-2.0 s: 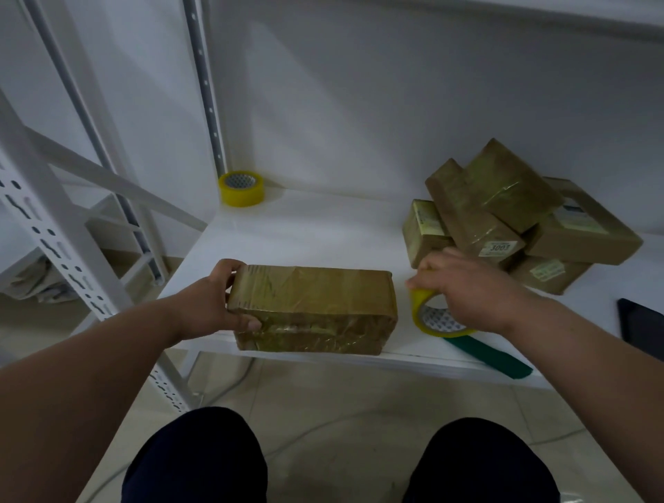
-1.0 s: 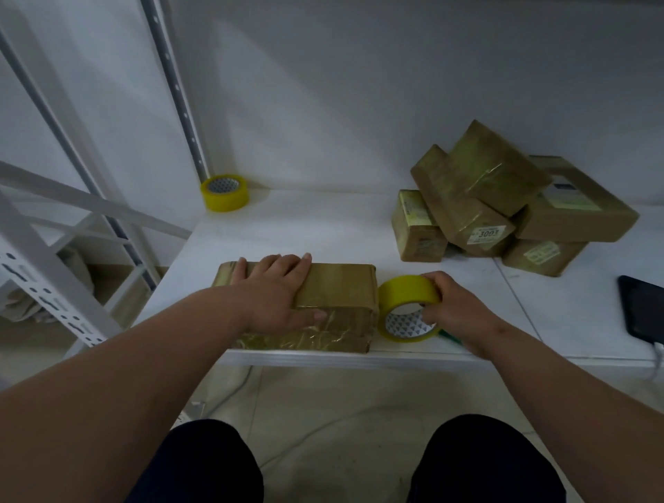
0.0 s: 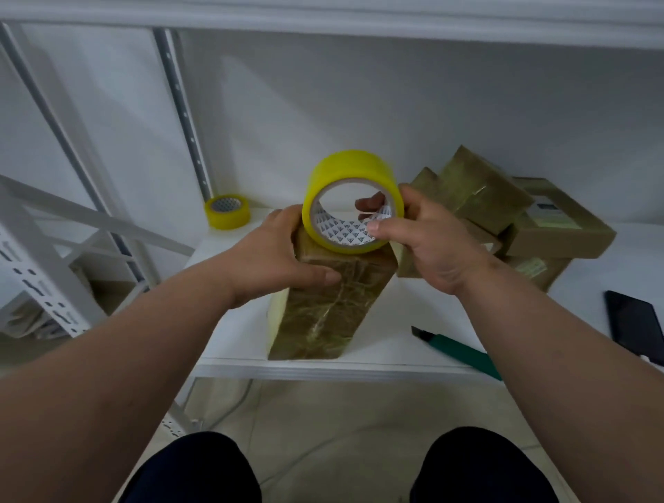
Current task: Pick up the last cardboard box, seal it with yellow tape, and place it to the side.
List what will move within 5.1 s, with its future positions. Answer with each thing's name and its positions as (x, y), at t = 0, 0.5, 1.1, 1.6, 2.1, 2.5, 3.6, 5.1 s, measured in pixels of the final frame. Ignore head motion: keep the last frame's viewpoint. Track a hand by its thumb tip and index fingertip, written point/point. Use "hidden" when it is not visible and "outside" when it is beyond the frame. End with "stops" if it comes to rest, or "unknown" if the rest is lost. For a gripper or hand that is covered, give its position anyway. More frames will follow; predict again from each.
long taped cardboard box: (328, 296) (313, 291) (296, 288) (306, 308) (295, 322) (291, 318) (298, 314) (321, 267)
yellow tape roll: (353, 202) (398, 215) (380, 264) (316, 225) (306, 267) (395, 282) (396, 316) (350, 343)
left hand: (338, 276)/(323, 209) (301, 284)/(289, 220) (268, 284)/(268, 224) (286, 303)/(273, 217) (251, 321)/(252, 254) (243, 332)/(244, 262) (292, 332)/(290, 272) (319, 263)/(318, 249)
right hand: (368, 228)/(365, 209) (415, 217)/(401, 189) (390, 262)/(379, 233) (327, 222)/(335, 197) (318, 269)/(304, 230) (396, 270)/(380, 243) (413, 314)/(382, 270) (327, 304)/(343, 274)

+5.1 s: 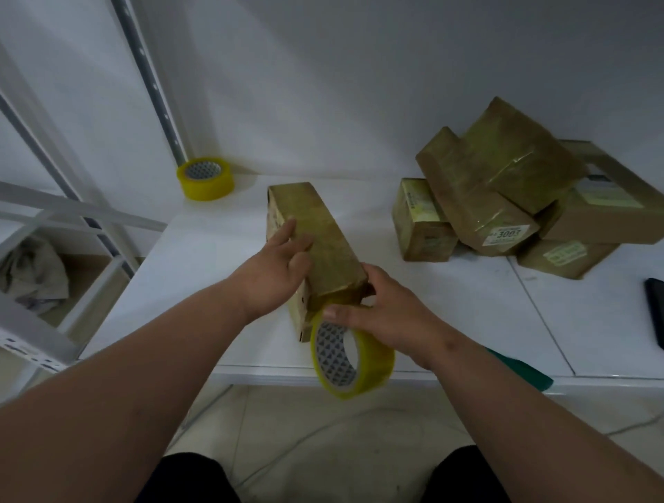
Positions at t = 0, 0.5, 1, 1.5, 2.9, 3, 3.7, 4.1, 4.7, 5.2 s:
long taped cardboard box: (314, 254) (301, 226) (305, 218) (305, 218) (292, 232) stops
yellow tape roll: (351, 355) (331, 307) (326, 317) (325, 323) (329, 319) (329, 319) (329, 320) (329, 318) (319, 321) (318, 325)
green utility knife: (516, 366) (516, 366) (516, 366) (516, 366) (451, 333) (453, 325) (340, 272) (331, 276) (368, 278) (343, 274)
left hand: (311, 250)/(312, 229) (321, 250)/(306, 213) (315, 238)/(303, 202) (314, 233)/(301, 200) (320, 286)/(317, 279) (320, 287)/(318, 279) (320, 283)/(313, 274) (320, 281)/(314, 273) (311, 288)/(313, 280) (310, 288)/(315, 280)
right hand: (321, 307)/(343, 263) (331, 302)/(335, 274) (333, 321)/(336, 282) (330, 315)/(335, 281) (464, 347)/(467, 328) (469, 339)/(468, 326) (359, 270)/(338, 260) (356, 274)/(340, 269) (395, 279)/(379, 276) (363, 265)/(338, 256)

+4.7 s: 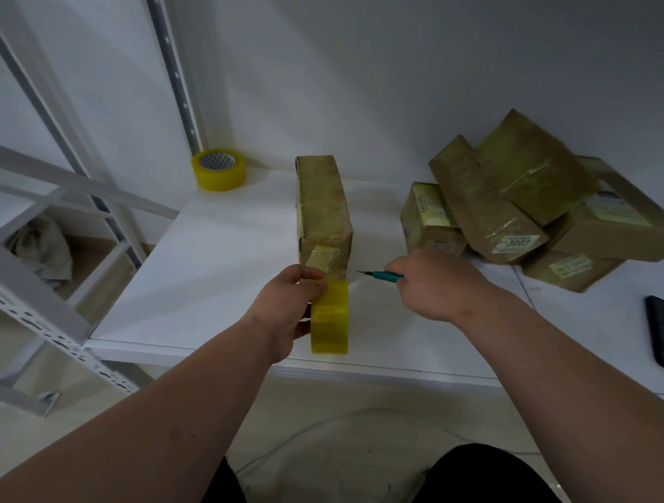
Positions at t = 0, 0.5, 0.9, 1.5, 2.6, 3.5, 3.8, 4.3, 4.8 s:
yellow tape roll: (329, 316) (327, 320) (326, 322) (311, 328) (309, 330) (301, 340) (310, 335) (303, 341) (311, 353)
green utility knife: (386, 276) (367, 270) (358, 273) (356, 273) (351, 280) (353, 286) (355, 306) (396, 319) (446, 340)
left hand: (323, 284)/(325, 276) (322, 284)/(327, 277) (322, 281)/(327, 276) (317, 282)/(324, 278) (314, 284)/(319, 279) (312, 288)/(318, 290) (317, 288)/(327, 287) (308, 299)/(318, 293) (321, 312)/(332, 304)
right hand: (406, 281)/(390, 276) (377, 264)/(352, 254) (372, 273)/(346, 266) (371, 272)/(352, 274) (364, 280)/(350, 278) (364, 285)/(344, 278) (369, 306)/(357, 308) (413, 332)/(397, 309) (332, 300)/(336, 310)

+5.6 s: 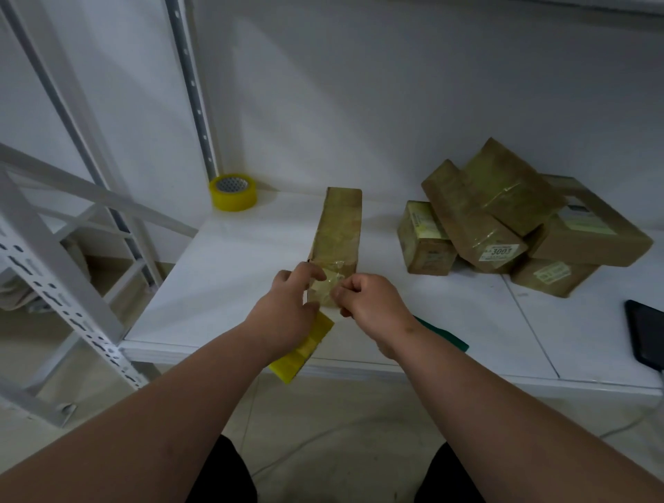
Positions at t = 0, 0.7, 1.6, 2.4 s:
yellow tape roll: (301, 347) (288, 355) (213, 313) (227, 308)
left hand: (313, 298)/(324, 276) (305, 303)/(312, 305) (282, 296)/(283, 268) (328, 269)/(326, 236)
right hand: (332, 287)/(331, 297) (309, 294)/(315, 257) (343, 271)/(348, 248) (335, 275)/(341, 248)

